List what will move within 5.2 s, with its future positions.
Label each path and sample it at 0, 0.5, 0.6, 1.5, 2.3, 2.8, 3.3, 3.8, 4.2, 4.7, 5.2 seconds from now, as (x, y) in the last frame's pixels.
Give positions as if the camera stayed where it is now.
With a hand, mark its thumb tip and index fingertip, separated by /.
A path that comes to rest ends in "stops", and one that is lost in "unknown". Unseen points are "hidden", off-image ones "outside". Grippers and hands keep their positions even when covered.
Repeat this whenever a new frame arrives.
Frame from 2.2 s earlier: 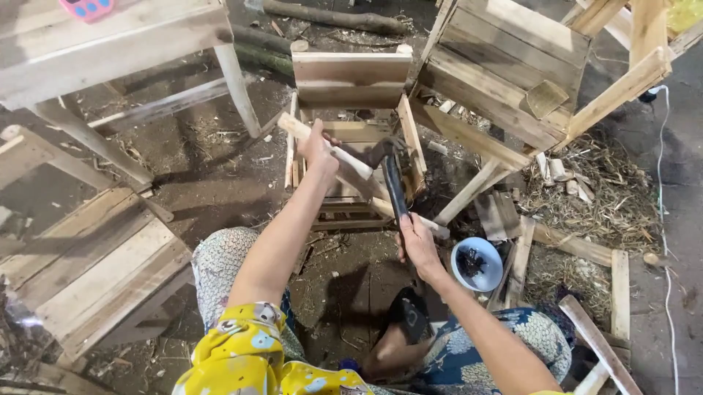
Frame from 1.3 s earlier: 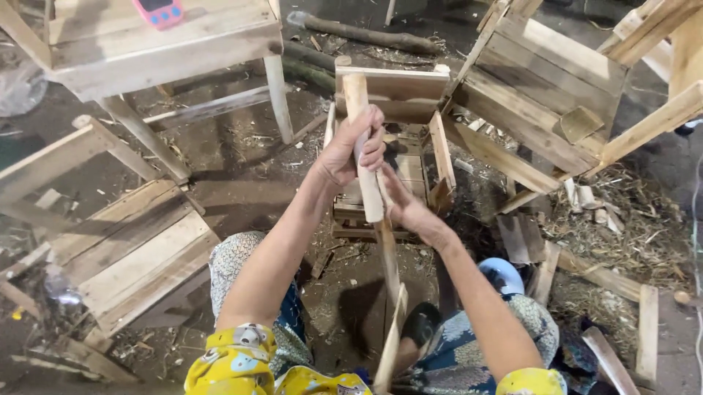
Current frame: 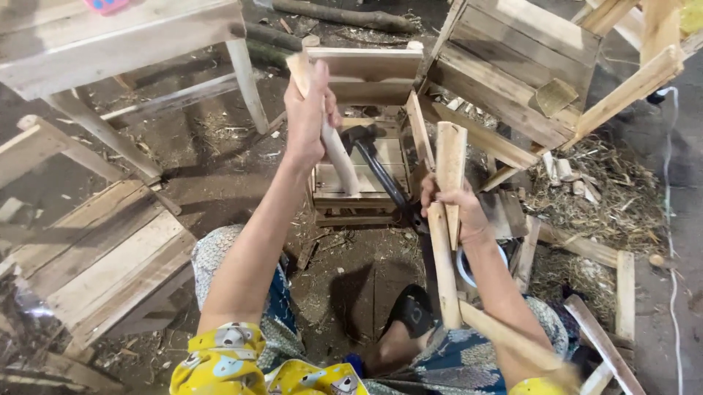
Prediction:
slightly bent round wooden leg: (326, 126) (347, 147) (353, 144) stops
round wooden leg: (444, 263) (441, 275) (439, 273) (359, 270) (376, 280) (399, 232) (388, 199) (393, 206) (406, 210) (440, 205) (416, 211)
wide short wooden slat: (450, 176) (447, 183) (443, 179) (392, 197) (394, 208) (393, 139) (348, 140) (363, 134) (367, 143) (399, 177) (368, 178)
narrow wooden slat: (514, 342) (544, 336) (543, 334) (404, 282) (422, 289) (437, 241) (426, 191) (421, 195) (429, 189) (406, 233) (365, 260)
left hand: (322, 66)/(326, 65) (360, 133)/(324, 111) (403, 122)/(399, 119) (399, 142)/(423, 184) (438, 161)/(431, 187) (404, 135)/(423, 154) (369, 112)/(366, 104) (381, 108)/(388, 120) (376, 92)/(361, 87) (397, 144)/(392, 100) (392, 134)/(375, 176)
right hand: (441, 200)/(429, 165) (450, 190)/(418, 167) (448, 183)/(407, 161) (424, 171)/(431, 153) (437, 164)/(438, 171) (449, 160)/(471, 135) (382, 221)/(389, 196) (387, 231)/(383, 206) (390, 234)/(400, 201) (415, 223)/(422, 215) (405, 218)/(397, 214)

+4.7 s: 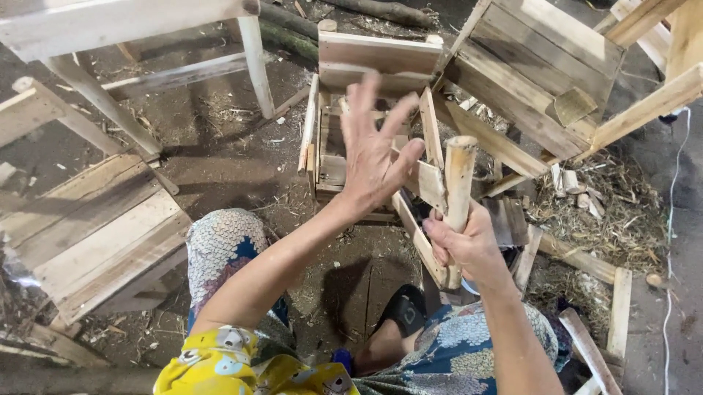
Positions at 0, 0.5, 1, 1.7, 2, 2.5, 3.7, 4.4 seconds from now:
round wooden leg: (456, 211) (431, 215) (440, 213) (442, 251) (436, 258) (451, 241) (455, 223) (473, 232)
wide short wooden slat: (415, 178) (383, 176) (398, 185) (390, 240) (381, 248) (399, 239) (378, 232) (346, 154)
narrow wooden slat: (417, 236) (374, 259) (388, 264) (405, 305) (408, 320) (402, 304) (430, 257) (404, 286)
left hand: (418, 144)/(417, 98) (413, 132)/(389, 174) (414, 146)/(396, 190) (408, 233)/(390, 267) (402, 246)/(377, 277) (425, 240)/(410, 264) (380, 252)/(400, 223) (368, 174)/(358, 136)
right hand: (428, 226)/(435, 219) (418, 221)/(410, 216) (415, 228)/(423, 220) (421, 277)/(434, 271) (421, 289)/(438, 279) (430, 261)/(443, 260) (430, 241)/(439, 230) (460, 248)/(466, 237)

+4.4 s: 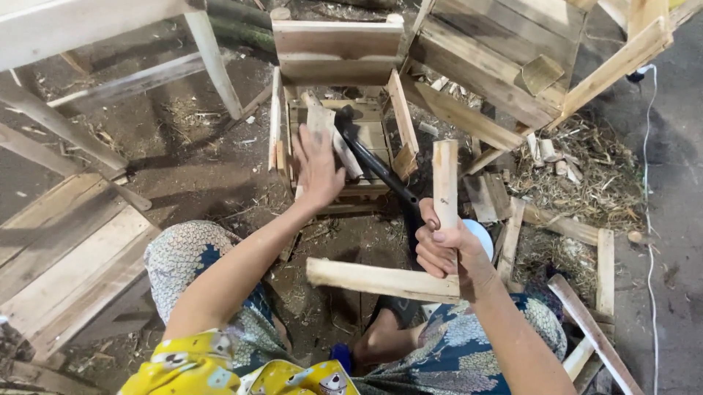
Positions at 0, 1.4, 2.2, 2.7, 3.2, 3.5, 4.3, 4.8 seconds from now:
black claw hammer: (371, 160) (371, 160) (371, 160) (372, 173) (376, 136) (381, 136) (450, 87) (460, 80)
slightly bent round wooden leg: (339, 143) (339, 143) (339, 143) (339, 143) (339, 143) (339, 143) (355, 130) (372, 121)
round wooden leg: (446, 217) (387, 198) (362, 190) (290, 133) (301, 146) (307, 147) (310, 143) (340, 169)
wide short wooden slat: (316, 148) (276, 159) stops
narrow wooden slat: (381, 281) (320, 226) (299, 145) (199, 138) (217, 140) (230, 143) (236, 147) (273, 150)
left hand: (342, 167)/(326, 129) (379, 212)/(385, 204) (287, 148)/(344, 171) (268, 148)/(277, 140) (273, 154)/(283, 145) (269, 154)/(284, 144) (273, 152)/(289, 144) (322, 170)/(330, 164)
right hand: (434, 236)/(441, 223) (400, 188)/(405, 198) (405, 160)/(404, 164) (384, 205)/(378, 168) (352, 141)/(356, 120) (346, 135)/(359, 131) (414, 90)/(429, 86) (418, 77)/(436, 71)

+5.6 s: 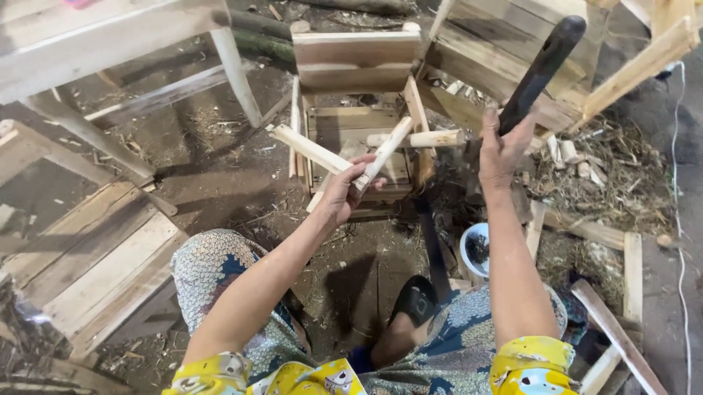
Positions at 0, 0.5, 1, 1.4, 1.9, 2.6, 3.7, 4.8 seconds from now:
black claw hammer: (522, 101) (585, 123) (549, 107) (546, 107) (575, 128) (558, 126) (534, 135) (526, 120)
round wooden leg: (383, 153) (410, 149) (425, 163) (424, 176) (414, 180) (408, 186) (374, 190) (378, 208)
narrow wooden slat: (314, 151) (333, 137) (347, 146) (350, 153) (340, 187) (377, 274) (356, 282) (367, 310)
left hand: (363, 164)/(370, 155) (392, 174)/(394, 153) (399, 201)/(410, 183) (399, 210)/(411, 194) (396, 204)/(396, 205) (391, 242)/(402, 206) (389, 133)/(381, 148) (384, 125)/(376, 151)
right hand: (494, 105)/(506, 103) (554, 114)/(558, 119) (506, 112)/(512, 115) (507, 106)/(514, 106) (561, 110)/(561, 112) (561, 102)/(546, 141) (554, 102)/(534, 104) (513, 103)/(496, 142)

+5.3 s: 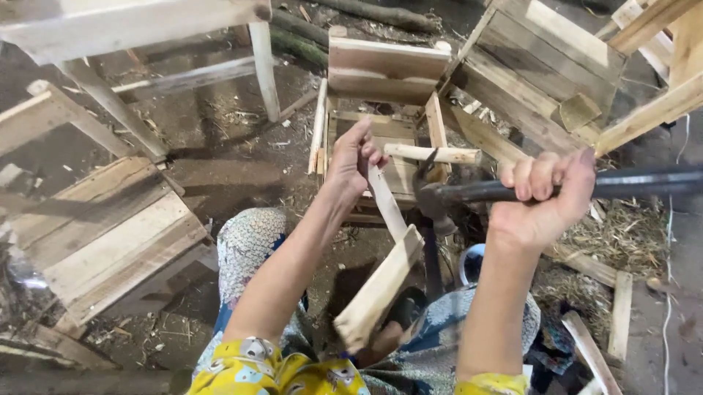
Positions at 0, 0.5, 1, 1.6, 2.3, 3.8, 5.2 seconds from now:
black claw hammer: (560, 187) (540, 156) (533, 176) (523, 231) (529, 227) (556, 196) (528, 137)
round wooden leg: (383, 197) (385, 206) (385, 214) (367, 219) (371, 224) (413, 219) (394, 199)
narrow wooden slat: (380, 287) (344, 300) (370, 300) (326, 301) (305, 306) (369, 265) (370, 292)
left hand: (367, 118)/(362, 135) (402, 129)/(389, 152) (386, 129)/(380, 150) (393, 153)/(393, 169) (371, 136)/(374, 162) (412, 251)/(423, 193) (374, 223)/(384, 203)
right hand: (590, 155)/(568, 185) (513, 142)/(509, 176) (516, 157)/(503, 189) (536, 209)/(522, 229) (540, 211)/(529, 236) (547, 180)/(526, 209) (528, 103)/(528, 131)

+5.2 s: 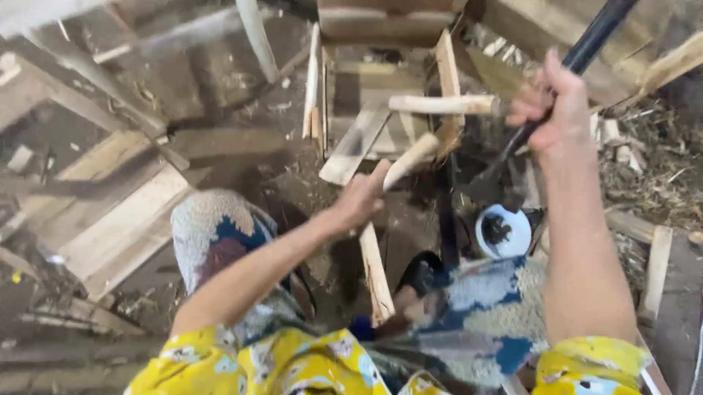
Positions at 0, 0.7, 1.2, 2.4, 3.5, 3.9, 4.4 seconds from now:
black claw hammer: (555, 93) (585, 124) (524, 91) (348, 125) (363, 145) stops
round wooden leg: (398, 172) (411, 167) (319, 107) (292, 100) (361, 162) (327, 165) (352, 122)
narrow wooden slat: (375, 272) (317, 211) (271, 208) (362, 209) (430, 251) (446, 267) (453, 237)
left hand: (377, 198)/(387, 177) (423, 193)/(433, 190) (341, 117)/(342, 109) (308, 108)/(311, 113) (381, 127)/(366, 147) (337, 108)/(326, 134) (363, 64)/(351, 64)
right hand: (555, 51)/(554, 86) (627, 75)/(594, 120) (512, 68)/(499, 106) (373, 133)/(354, 131) (392, 238)/(371, 204) (407, 262)/(383, 247) (422, 211)/(393, 161)

